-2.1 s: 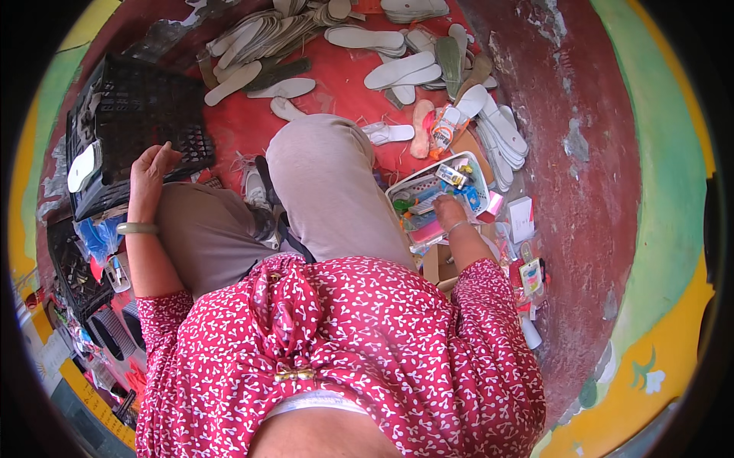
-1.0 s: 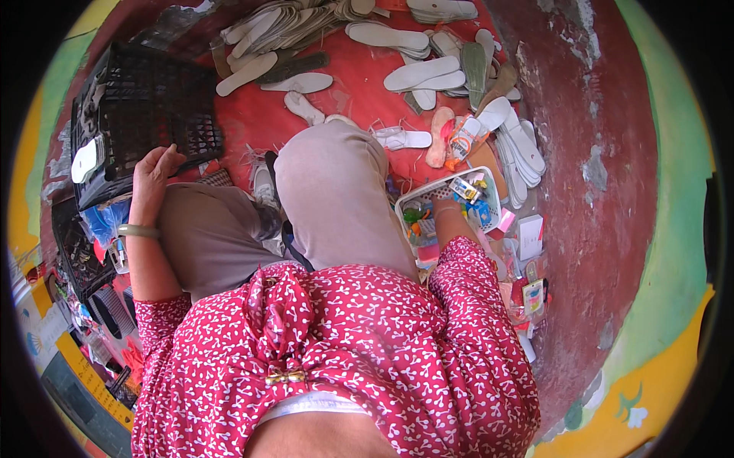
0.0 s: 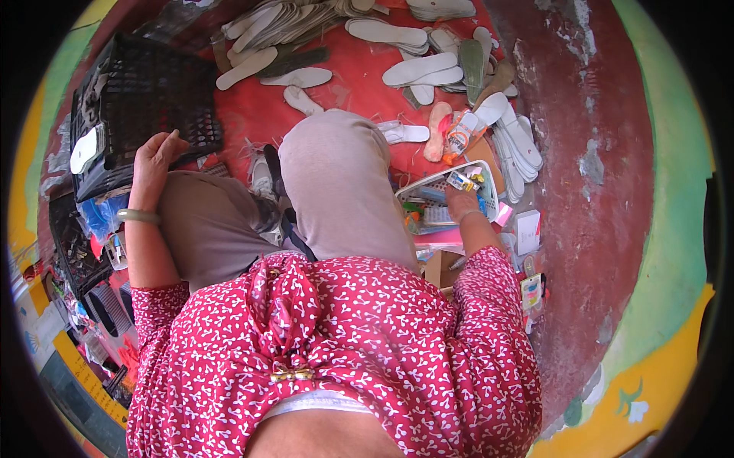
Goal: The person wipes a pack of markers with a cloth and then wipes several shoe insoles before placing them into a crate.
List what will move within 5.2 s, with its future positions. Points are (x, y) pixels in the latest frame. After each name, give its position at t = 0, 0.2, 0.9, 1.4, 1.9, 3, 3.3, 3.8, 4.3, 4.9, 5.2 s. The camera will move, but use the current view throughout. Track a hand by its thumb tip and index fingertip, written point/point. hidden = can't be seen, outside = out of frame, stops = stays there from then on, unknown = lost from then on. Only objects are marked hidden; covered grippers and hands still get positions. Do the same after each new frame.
blue blister pack: (434, 195) (456, 187) (472, 173) (483, 162) (465, 202) (475, 202) stops
white insole with orange flower: hidden (460, 260) (460, 260) (460, 260) (460, 260) (486, 235) (487, 196) (475, 229) (443, 206) stops
left hand: (174, 133)/(181, 142) (180, 125)/(186, 136) (188, 113)/(196, 122) (191, 111)/(201, 120) (191, 110)/(201, 119) (229, 82)/(228, 95) (244, 72)/(241, 83) (232, 80)/(229, 93) (233, 84)/(229, 96) (229, 85)/(225, 98) (216, 101)/(211, 113)
right hand: (451, 202)/(450, 193) (463, 196)/(466, 185) (466, 199)/(468, 185) (472, 182)/(478, 167) (457, 202)/(458, 201) (465, 225)/(461, 226) (467, 201)/(467, 203) (466, 229)/(469, 226) (433, 237)/(440, 240) (440, 222)/(441, 221) (452, 217)/(454, 219)

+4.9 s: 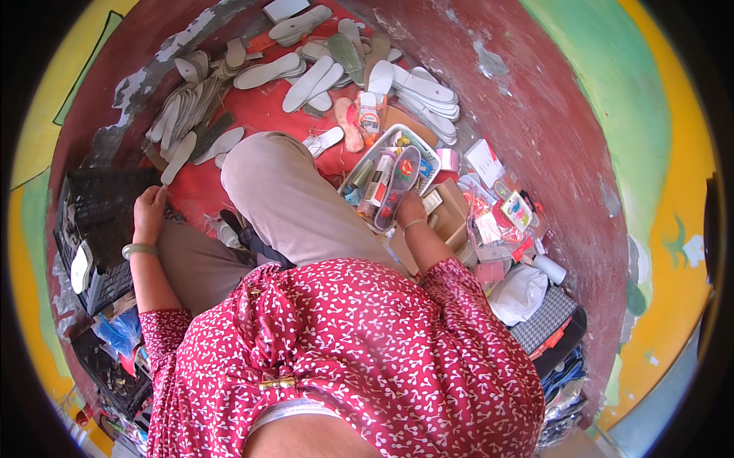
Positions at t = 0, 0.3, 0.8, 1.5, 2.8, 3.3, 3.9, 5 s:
clear pack with white header card: hidden hidden hidden (426, 200) (425, 153) (414, 143) (410, 127) (418, 192)
left hand: (163, 185)/(165, 196) (159, 201)/(161, 213) (162, 201)/(164, 212) (164, 197)/(165, 207) (167, 190)/(168, 196) (167, 190)/(168, 196) (167, 191)/(169, 199) (166, 196)/(167, 203)
right hand: (402, 202)/(403, 201) (412, 193)/(415, 193) (398, 189)/(413, 189) (431, 191)/(434, 187) (435, 158)/(436, 143) (426, 152)/(426, 126) (430, 132)/(430, 111) (426, 186)/(428, 186)

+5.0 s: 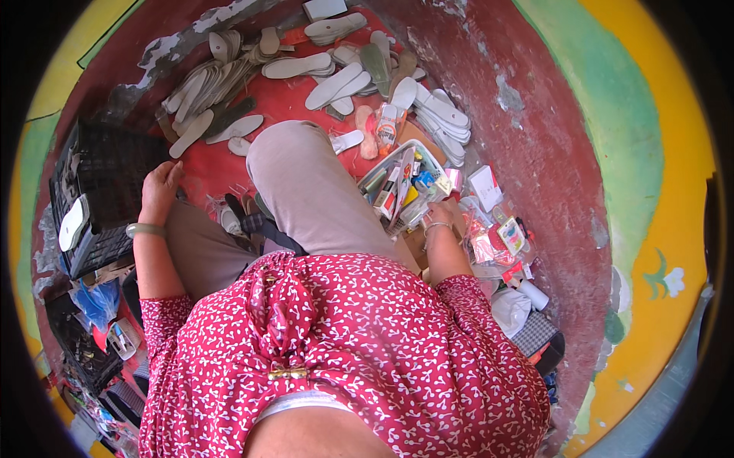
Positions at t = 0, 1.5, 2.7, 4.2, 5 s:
clear pack with white header card: (422, 206) (429, 221) stops
long narrow clear package: hidden hidden (470, 233) (447, 254) (447, 254)
red embroidered insole: hidden hidden (511, 255) (511, 255) (494, 210)
white card of colorful clips: (512, 235) (512, 235) (512, 235) (512, 235) (495, 179)
left hand: (180, 164)/(178, 172) (222, 137)/(216, 145) (201, 127)/(196, 135) (198, 128)/(193, 134) (192, 130)/(186, 136)
right hand: (430, 202)/(432, 202) (407, 250)/(408, 253) (462, 240)/(462, 230) (476, 268)/(499, 270) (473, 206)/(473, 210)

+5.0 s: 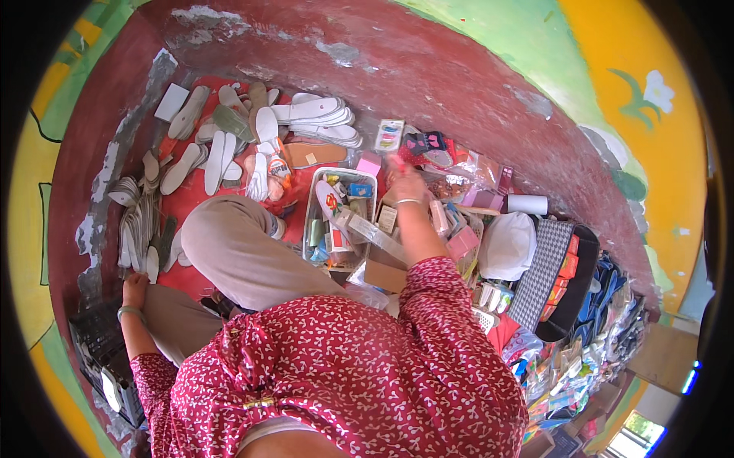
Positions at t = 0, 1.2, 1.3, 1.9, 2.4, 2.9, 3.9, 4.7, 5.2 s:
red embroidered insole: (398, 167) (364, 199) stops
red embroidered insole: hidden hidden (380, 140) (369, 128) stops
clear plastic bag with card label: hidden (423, 153) (391, 163) (391, 181) (389, 189) stops
red dotted insole: hidden hidden (419, 145) (419, 145) (419, 145) (417, 123) stops
long pink printed package: hidden (463, 173) (463, 173) (463, 173) (455, 155) (446, 138) (432, 160) stops
pink plastic organizer: (482, 200) (482, 200) (482, 200) (482, 200) (482, 200) (482, 200) (483, 192) (486, 227) (486, 227)
left hand: (144, 273)/(145, 279) (136, 290)/(138, 297) (135, 279)/(135, 285) (140, 289)/(140, 293) (132, 306)/(134, 314) (132, 303)/(133, 309) (133, 304)/(133, 311) (136, 292)/(137, 298) (135, 291)/(136, 298)
right hand: (398, 170)/(403, 173) (420, 174)/(423, 162) (394, 175)/(397, 165) (430, 187)/(429, 184) (455, 160)/(450, 162) (410, 148)/(416, 148) (444, 193)/(449, 191) (437, 260)/(440, 260) (455, 220)/(457, 211)

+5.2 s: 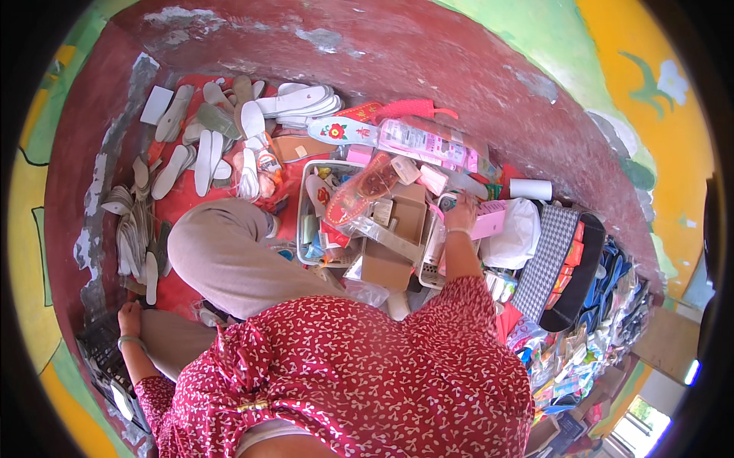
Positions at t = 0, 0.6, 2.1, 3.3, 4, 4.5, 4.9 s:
small pink box: (466, 230) (466, 230) (466, 230) (485, 223) (457, 227) (459, 219) (451, 218)
left hand: (136, 302)/(138, 307) (136, 303)/(138, 309) (136, 280)/(138, 284) (132, 284)/(133, 286) stops
right hand: (455, 207)/(456, 198) (446, 206)/(450, 198) (447, 260)/(448, 261) (478, 225)/(497, 212) (461, 257)/(468, 256) (457, 230)/(452, 230) (476, 228)/(469, 225)

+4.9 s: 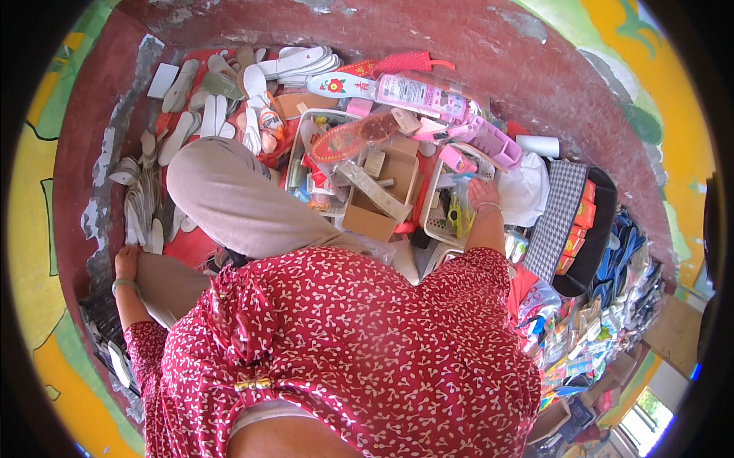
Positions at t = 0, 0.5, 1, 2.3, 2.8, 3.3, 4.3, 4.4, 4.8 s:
red cloth: (405, 228) (408, 235) (412, 242) stops
small white plastic basket: (484, 276) (484, 276) (484, 276) (484, 276) (477, 284) (461, 294) (464, 284) stops
shiny clear packet: hidden (467, 275) (467, 275) (465, 299) (457, 288) hidden hidden hidden hidden
left hand: (134, 246)/(135, 250) (131, 236)/(132, 241) (131, 210)/(130, 216) (134, 217)/(133, 223) (130, 214)/(129, 220) (133, 213)/(132, 217) (131, 240)/(132, 243) (132, 234)/(133, 238) (118, 277)/(123, 285)
right hand: (483, 180)/(476, 177) (395, 228)/(400, 223) (426, 253)/(433, 247) (460, 301)/(459, 292) (451, 279)/(451, 271) (454, 303)/(457, 294) (424, 266)/(425, 265) (423, 264)/(425, 263) (396, 221)/(400, 229)

